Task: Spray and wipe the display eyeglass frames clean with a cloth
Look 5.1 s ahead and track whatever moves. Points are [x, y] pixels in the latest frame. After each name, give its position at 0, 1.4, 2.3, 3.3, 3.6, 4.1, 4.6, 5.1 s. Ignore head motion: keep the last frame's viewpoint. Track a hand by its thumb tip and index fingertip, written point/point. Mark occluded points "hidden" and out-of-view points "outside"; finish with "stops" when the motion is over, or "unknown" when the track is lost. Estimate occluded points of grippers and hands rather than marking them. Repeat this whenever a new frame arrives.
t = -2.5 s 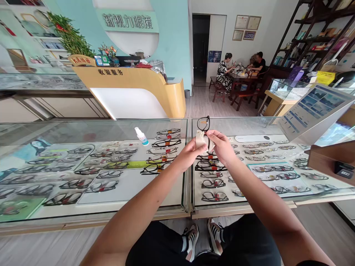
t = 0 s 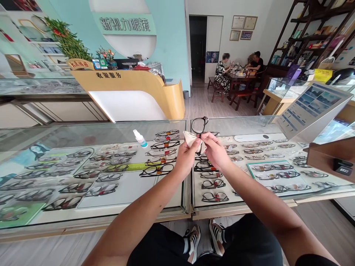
black-framed eyeglasses: [200, 135] [205, 133] [202, 134] [205, 133] [210, 130] [201, 137] [202, 137] [198, 139]
beige cleaning cloth: [193, 141] [200, 145] [198, 142] [201, 144] [194, 138] [190, 130] [188, 132] [185, 133]
left hand: [200, 138]/[201, 139] [200, 138]/[204, 138] [207, 145]/[206, 142] [200, 139]/[208, 139] [191, 130]/[199, 131] [180, 125]/[190, 120] [185, 137]/[192, 122] [190, 132]/[192, 132]
right hand: [201, 136]/[203, 141] [207, 132]/[208, 135] [203, 135]/[204, 141] [207, 132]/[209, 136] [212, 128]/[214, 133] [203, 137]/[205, 140] [204, 136]/[206, 140] [199, 140]/[203, 145]

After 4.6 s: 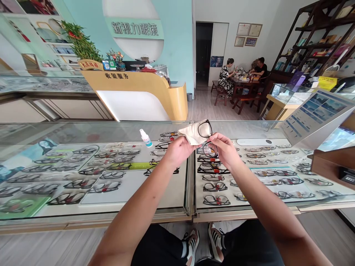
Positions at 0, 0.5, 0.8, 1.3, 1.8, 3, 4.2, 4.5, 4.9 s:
beige cleaning cloth: [194, 133] [191, 134] [192, 135] [193, 136] [203, 142] [194, 133] [194, 134] [196, 135] [195, 138]
left hand: [191, 137]/[198, 123] [196, 133]/[198, 133] [200, 137]/[199, 134] [203, 141]/[200, 138] [216, 152]/[209, 143] [197, 133]/[198, 131] [197, 133]/[197, 132] [199, 136]/[199, 132] [205, 142]/[201, 136]
right hand: [209, 137]/[211, 141] [205, 141]/[208, 146] [205, 141]/[208, 147] [202, 144]/[205, 149] [197, 146]/[207, 142] [203, 139]/[207, 146] [203, 140]/[206, 146] [202, 143]/[206, 148] [201, 146]/[204, 150]

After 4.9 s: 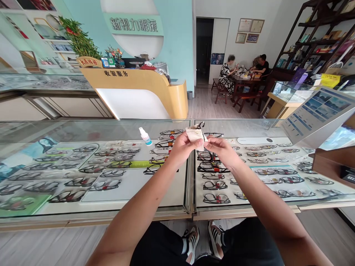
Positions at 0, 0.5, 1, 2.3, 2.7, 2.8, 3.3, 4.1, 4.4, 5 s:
black-framed eyeglasses: [204, 137] [203, 141] [203, 140] [203, 141] [200, 143] [202, 142] [213, 135] [210, 133] [207, 139] [202, 118]
beige cleaning cloth: [195, 137] [193, 137] [191, 135] [195, 135] [189, 135] [189, 134] [182, 131] [188, 145] [191, 148] [179, 133]
left hand: [205, 141]/[201, 134] [202, 136]/[198, 138] [194, 132]/[197, 136] [205, 145]/[202, 139] [191, 128]/[193, 138] [190, 127]/[193, 134] [188, 132]/[188, 125] [204, 142]/[194, 131] [206, 146]/[200, 125] [197, 126]/[179, 108]
right hand: [201, 145]/[204, 149] [198, 148]/[200, 152] [203, 142]/[202, 147] [204, 142]/[201, 150] [200, 144]/[198, 151] [204, 141]/[204, 148] [214, 133]/[217, 138] [213, 136]/[215, 141] [213, 141]/[214, 146] [215, 132]/[225, 110]

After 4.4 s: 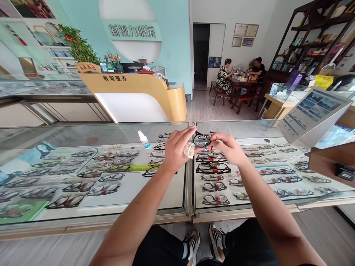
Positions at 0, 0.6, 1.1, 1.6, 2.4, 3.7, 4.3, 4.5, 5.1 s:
black-framed eyeglasses: [205, 140] [199, 120] [204, 85] [205, 89] [209, 89] [210, 91] [206, 84] stops
beige cleaning cloth: [189, 149] [176, 135] [173, 109] [177, 108] [178, 110] [179, 112] [172, 108] stops
left hand: [203, 147]/[197, 127] [194, 128]/[176, 111] [199, 98]/[170, 70] [199, 102]/[177, 75] [199, 102]/[180, 75] [201, 105]/[181, 72] [196, 102]/[172, 69] stops
right hand: [210, 142]/[211, 147] [211, 134]/[221, 112] [216, 100]/[233, 66] [216, 100]/[229, 75] [219, 100]/[231, 76] [218, 103]/[226, 87] [218, 101]/[233, 67] [219, 99]/[236, 60] [219, 100]/[236, 62]

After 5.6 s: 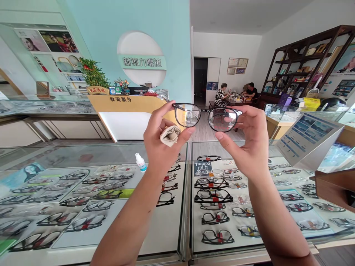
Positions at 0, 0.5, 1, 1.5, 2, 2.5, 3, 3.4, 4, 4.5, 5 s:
black-framed eyeglasses: [205, 116] [205, 118] [208, 117] [202, 114] [201, 115] [202, 117] [202, 117] [201, 117] [204, 121] [206, 122] [211, 127]
beige cleaning cloth: [170, 136] [168, 136] [177, 142] [174, 136] [175, 135] [178, 139] [178, 139] [175, 136] [178, 137] [179, 138] [187, 140]
left hand: [193, 129]/[174, 103] [196, 131]/[174, 104] [201, 133]/[177, 107] [195, 129]/[172, 101] [198, 130]/[171, 103] [200, 131]/[169, 105] [199, 132]/[170, 104] [199, 131]/[172, 103] [201, 134]/[178, 106] [201, 133]/[180, 108] [206, 136]/[190, 111]
right hand: [217, 133]/[231, 104] [215, 135]/[226, 111] [218, 130]/[227, 104] [215, 130]/[229, 103] [214, 131]/[227, 103] [216, 129]/[223, 105] [221, 127]/[224, 106] [233, 121]/[228, 108] [238, 122]/[226, 107] [238, 121]/[226, 110] [220, 127]/[216, 126]

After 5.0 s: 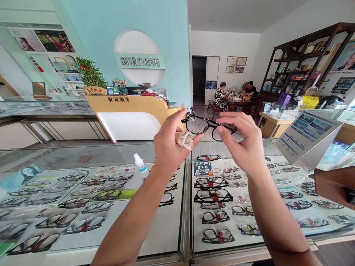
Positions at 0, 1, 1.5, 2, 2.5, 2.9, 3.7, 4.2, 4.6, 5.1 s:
black-framed eyeglasses: [210, 126] [212, 130] [210, 134] [212, 128] [200, 123] [210, 130] [218, 160] [213, 160] stops
beige cleaning cloth: [186, 140] [187, 142] [183, 140] [176, 138] [184, 137] [194, 139] hidden hidden hidden hidden
left hand: [205, 136]/[188, 111] [208, 140]/[193, 113] [208, 143]/[194, 115] [198, 131]/[187, 125] [209, 130]/[202, 130] [206, 136]/[206, 137] [209, 163]/[212, 163] [207, 164]/[208, 163] [206, 164]/[208, 164] [212, 161]/[210, 163]
right hand: [219, 127]/[215, 125] [216, 131]/[212, 135] [213, 133]/[209, 139] [216, 127]/[213, 132] [205, 137]/[198, 129] [231, 141]/[240, 155] [235, 147]/[241, 153] [233, 147]/[240, 153] [232, 147]/[239, 153] [230, 147]/[237, 153]

